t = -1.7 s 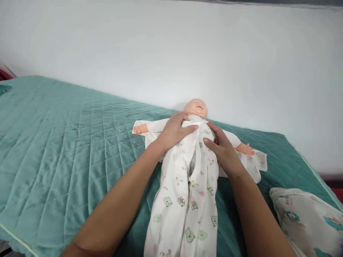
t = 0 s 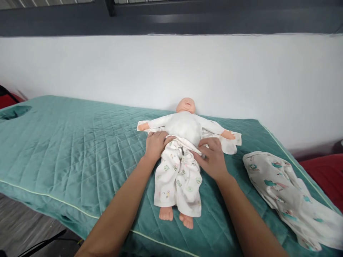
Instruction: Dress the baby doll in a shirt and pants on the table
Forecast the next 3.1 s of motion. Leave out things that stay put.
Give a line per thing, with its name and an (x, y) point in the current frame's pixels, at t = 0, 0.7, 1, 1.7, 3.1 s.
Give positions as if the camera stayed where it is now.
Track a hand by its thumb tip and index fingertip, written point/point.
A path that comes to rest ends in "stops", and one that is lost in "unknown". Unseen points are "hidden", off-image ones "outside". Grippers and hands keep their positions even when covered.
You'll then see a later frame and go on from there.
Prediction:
baby pants with green bear print: (178, 175) (178, 175) (179, 171) (182, 165) (183, 171)
left hand: (173, 136)/(167, 139) (165, 139)/(159, 152) (170, 137)/(166, 147) (171, 141)/(165, 153) (176, 176)/(171, 159)
right hand: (193, 149)/(198, 154) (194, 151)/(196, 152) (194, 152)/(194, 143) (193, 150)/(196, 148) (195, 159)/(197, 163)

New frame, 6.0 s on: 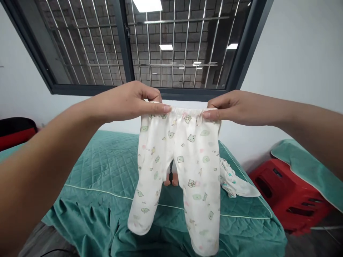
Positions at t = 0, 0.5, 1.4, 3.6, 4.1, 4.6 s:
baby doll: (171, 173) (171, 173) (167, 144) (129, 140) stops
baby pants with green bear print: (178, 157) (168, 139) (150, 160) (151, 167) (167, 154) (167, 161)
white baby shirt: (194, 153) (194, 153) (194, 153) (175, 152) (176, 152) (171, 149)
left hand: (165, 109)/(149, 110) (167, 117)/(158, 122) (150, 147)/(148, 146) (154, 161)/(154, 160) (165, 148)/(166, 146) (166, 145)/(166, 141)
right hand: (200, 120)/(214, 122) (170, 132)/(177, 124) (162, 146)/(164, 147) (174, 142)/(176, 143) (166, 142)/(168, 146) (169, 158)/(168, 152)

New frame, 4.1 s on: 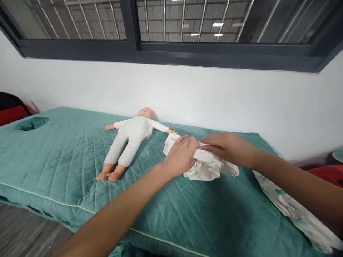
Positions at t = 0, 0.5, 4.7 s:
baby pants with green bear print: (201, 166) (204, 183) hidden
white baby shirt: (217, 163) (209, 158) hidden
left hand: (194, 152)/(197, 149) (203, 153)/(205, 144) (201, 143)/(198, 142)
right hand: (203, 146)/(202, 151) (207, 176)/(199, 158) unknown

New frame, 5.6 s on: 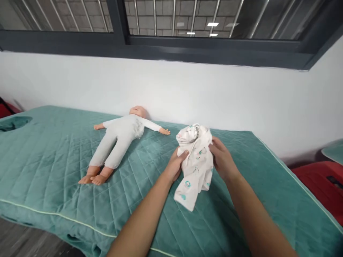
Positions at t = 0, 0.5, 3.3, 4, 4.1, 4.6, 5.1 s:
baby shirt with teal print: (194, 168) (193, 170) (199, 171) (207, 174) (214, 176) (195, 164) (211, 174)
baby pants with teal print: (195, 144) (198, 151) (286, 202) (297, 206) stops
left hand: (189, 150)/(189, 145) (194, 157)/(188, 151) (171, 143)/(169, 143) (193, 139)/(188, 137) (198, 139)/(197, 132) (165, 120)/(166, 117) (155, 124)/(148, 119)
right hand: (206, 143)/(204, 137) (203, 148)/(203, 144) (287, 189)/(291, 187) (216, 158)/(215, 145) (200, 155)/(194, 140) (223, 130)/(221, 131) (259, 139)/(256, 142)

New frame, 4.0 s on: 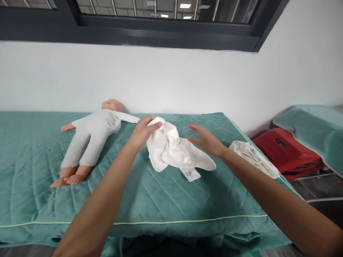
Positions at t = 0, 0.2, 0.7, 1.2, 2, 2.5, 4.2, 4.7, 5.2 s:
baby shirt with teal print: (174, 148) (175, 147) (160, 138) (177, 146) (172, 164) (173, 161) (173, 147) stops
left hand: (163, 122)/(160, 121) (161, 119)/(160, 113) (126, 105)/(127, 102) (120, 111)/(113, 107) (160, 147)/(155, 140) (160, 148)/(153, 138) (162, 131)/(154, 124) (162, 132)/(156, 129) (168, 141)/(160, 135)
right hand: (187, 137)/(187, 125) (168, 134)/(165, 123) (185, 108)/(184, 110) (215, 112)/(214, 116) (177, 147)/(184, 140) (180, 144)/(187, 136) (179, 130)/(186, 128) (179, 131)/(184, 129) (175, 139)/(182, 132)

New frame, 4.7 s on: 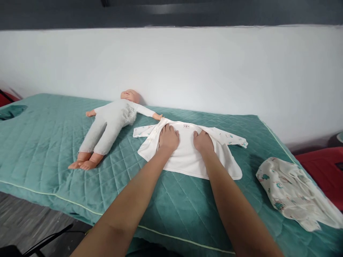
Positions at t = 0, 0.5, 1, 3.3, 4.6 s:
baby shirt with teal print: (186, 148) (187, 148) (184, 148) (196, 150) (195, 150)
left hand: (177, 130)/(171, 126) (182, 142)/(174, 133) (172, 160)/(171, 163) (137, 130)/(145, 124) (159, 129)/(161, 127)
right hand: (196, 131)/(203, 131) (191, 141)/(200, 133) (203, 172)/(207, 180) unknown

